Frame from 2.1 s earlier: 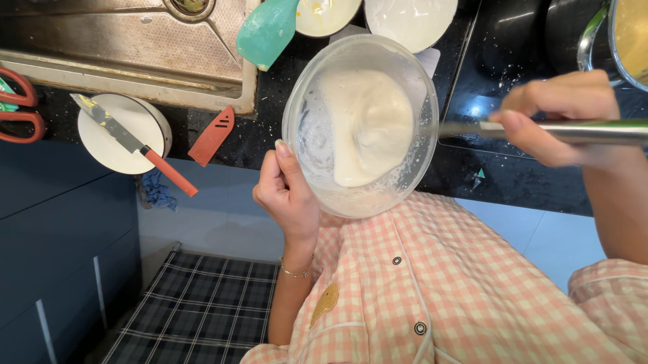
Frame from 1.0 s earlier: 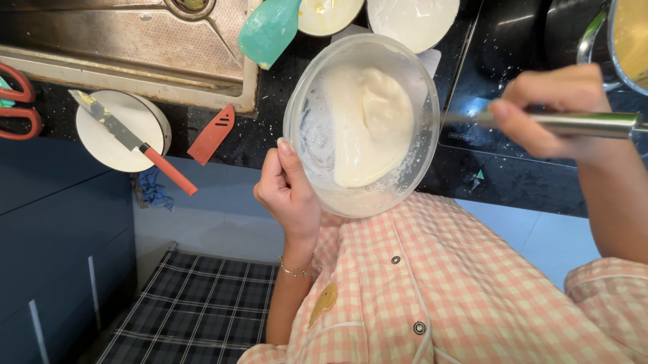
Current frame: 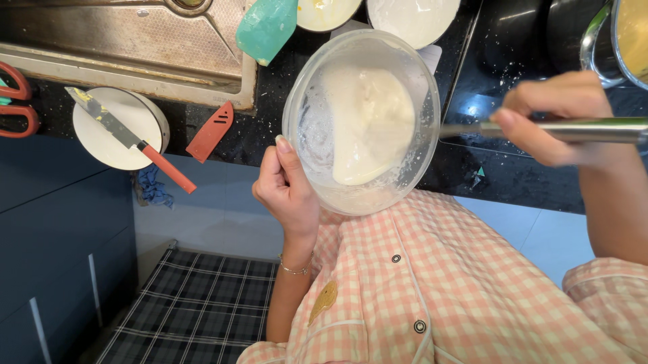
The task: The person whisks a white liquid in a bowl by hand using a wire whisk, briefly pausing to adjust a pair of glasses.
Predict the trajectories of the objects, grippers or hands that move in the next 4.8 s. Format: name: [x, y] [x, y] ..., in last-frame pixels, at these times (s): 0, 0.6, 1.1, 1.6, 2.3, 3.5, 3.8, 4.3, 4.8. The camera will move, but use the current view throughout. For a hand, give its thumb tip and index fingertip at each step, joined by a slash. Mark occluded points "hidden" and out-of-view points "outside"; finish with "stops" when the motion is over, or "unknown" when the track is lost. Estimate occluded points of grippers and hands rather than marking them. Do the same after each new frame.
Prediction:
steel wire whisk: [493, 129] [500, 129] [502, 111] [499, 106] [494, 107] [501, 101] [496, 100] [499, 95] [499, 92]
right hand: [495, 104]/[506, 116] [515, 104]/[522, 122] [517, 93]/[521, 113] [515, 91]/[516, 105] [514, 98]/[519, 110] [520, 95]/[524, 106] [514, 90]/[523, 105] [510, 78]/[519, 96] [513, 69]/[521, 95]

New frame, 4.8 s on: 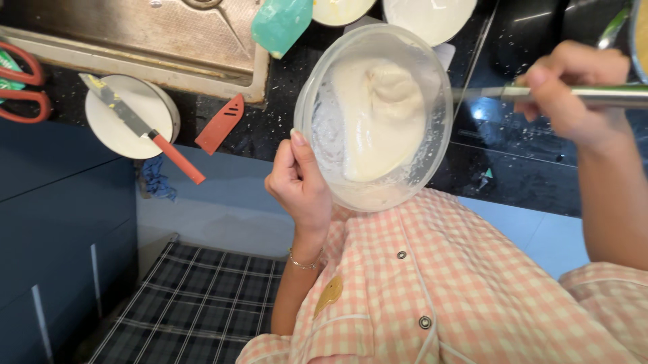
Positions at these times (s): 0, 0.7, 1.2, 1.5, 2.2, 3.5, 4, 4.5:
steel wire whisk: [512, 93] [513, 98] [509, 99] [508, 118] [511, 99] [503, 131] [503, 122] [506, 114]
right hand: [528, 70]/[534, 97] [537, 91]/[531, 107] [519, 78]/[522, 102] [525, 87]/[529, 108] [531, 82]/[529, 92] [525, 110]/[535, 122] [524, 109]/[533, 121] [530, 109]/[531, 117]

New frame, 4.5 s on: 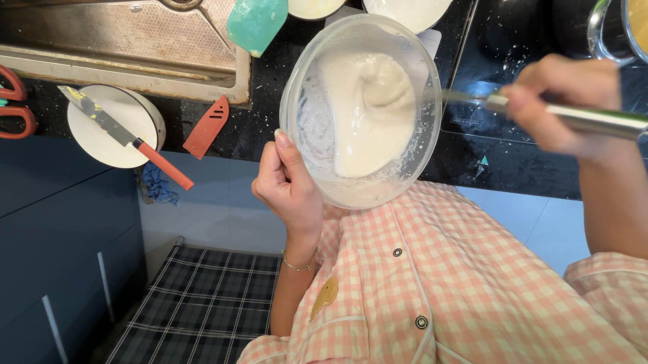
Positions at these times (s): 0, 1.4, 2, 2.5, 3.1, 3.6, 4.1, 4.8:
clear plastic mixing bowl: [360, 112] [363, 118] [364, 113] [396, 129] [364, 114] [362, 115] [352, 126] [359, 123]
steel wire whisk: [496, 103] [495, 108] [507, 109] [522, 130] [493, 84] [496, 87] [490, 99] [491, 132]
left hand: [282, 134]/[293, 170] [286, 137]/[296, 170] [286, 134]/[297, 168] [318, 138]/[324, 168] [282, 124]/[293, 157] [282, 130]/[292, 163] stops
right hand: [519, 97]/[522, 104] [501, 83]/[508, 89] [526, 86]/[527, 102] [472, 101]/[481, 110] [485, 117]/[491, 124] [517, 79]/[512, 90] [501, 93]/[521, 113] [504, 101]/[523, 120]

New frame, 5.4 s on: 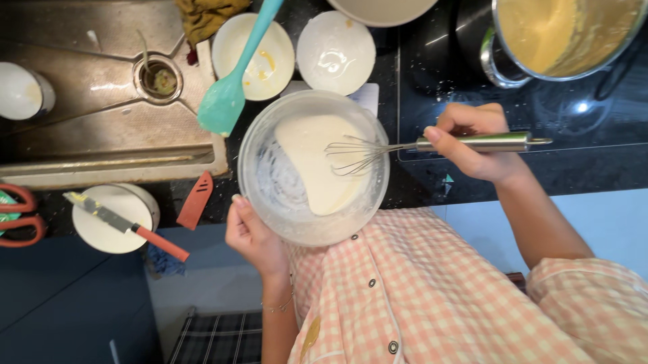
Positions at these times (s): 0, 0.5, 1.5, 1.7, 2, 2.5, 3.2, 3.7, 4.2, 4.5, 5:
steel wire whisk: [426, 145] [422, 154] [418, 158] [416, 158] [414, 157] [416, 157] [416, 158] [416, 157] [423, 158] [417, 157] [413, 156]
left hand: [235, 196]/[257, 215] [241, 199]/[251, 210] [433, 327]/[418, 293] [447, 341]/[436, 305] outside/[462, 336] outside outside outside/[609, 329] outside/[581, 357] [586, 338]/[586, 300] [446, 297]/[448, 229]
right hand: [429, 133]/[445, 144] [426, 142]/[439, 151] [417, 146]/[430, 155] [416, 146]/[429, 155] [413, 145]/[427, 154] [414, 144]/[427, 152] [415, 145]/[428, 152] [416, 144]/[429, 153] [422, 145]/[433, 153] [415, 147]/[429, 155] [413, 146]/[425, 151]

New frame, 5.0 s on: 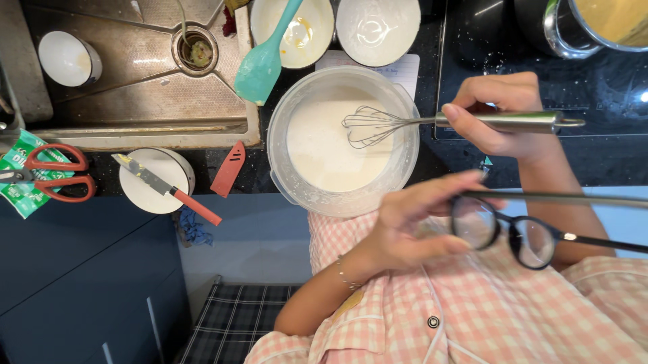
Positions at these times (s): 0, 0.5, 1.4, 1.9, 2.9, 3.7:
steel wire whisk: [448, 119] [446, 120] [442, 120] [431, 128] [441, 131] [441, 131]
black-framed eyeglasses: [509, 222] [401, 220] [461, 304] [399, 212] [528, 187] outside
left hand: [475, 261]/[481, 190] [357, 176]/[406, 121] [479, 335]/[488, 282] [433, 195]/[414, 158] [496, 208]/[442, 141] unknown
right hand: [447, 108]/[461, 114] [444, 108]/[459, 114] [451, 123]/[458, 115] [443, 153]/[455, 104] [495, 198]/[532, 164] outside

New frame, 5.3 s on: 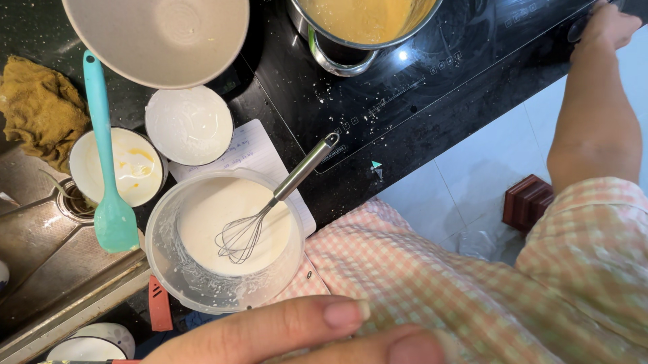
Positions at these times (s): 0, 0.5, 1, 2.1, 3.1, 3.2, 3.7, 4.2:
steel wire whisk: [279, 196] [279, 196] [279, 196] [288, 268] [281, 278] [281, 281] [280, 249] [310, 264]
black-framed eyeglasses: [585, 22] [572, 49] [572, 49] hidden hidden hidden hidden hidden
left hand: [329, 329]/[361, 307] [338, 345]/[353, 327] outside [202, 301]/[227, 295] [200, 300]/[227, 297] stops

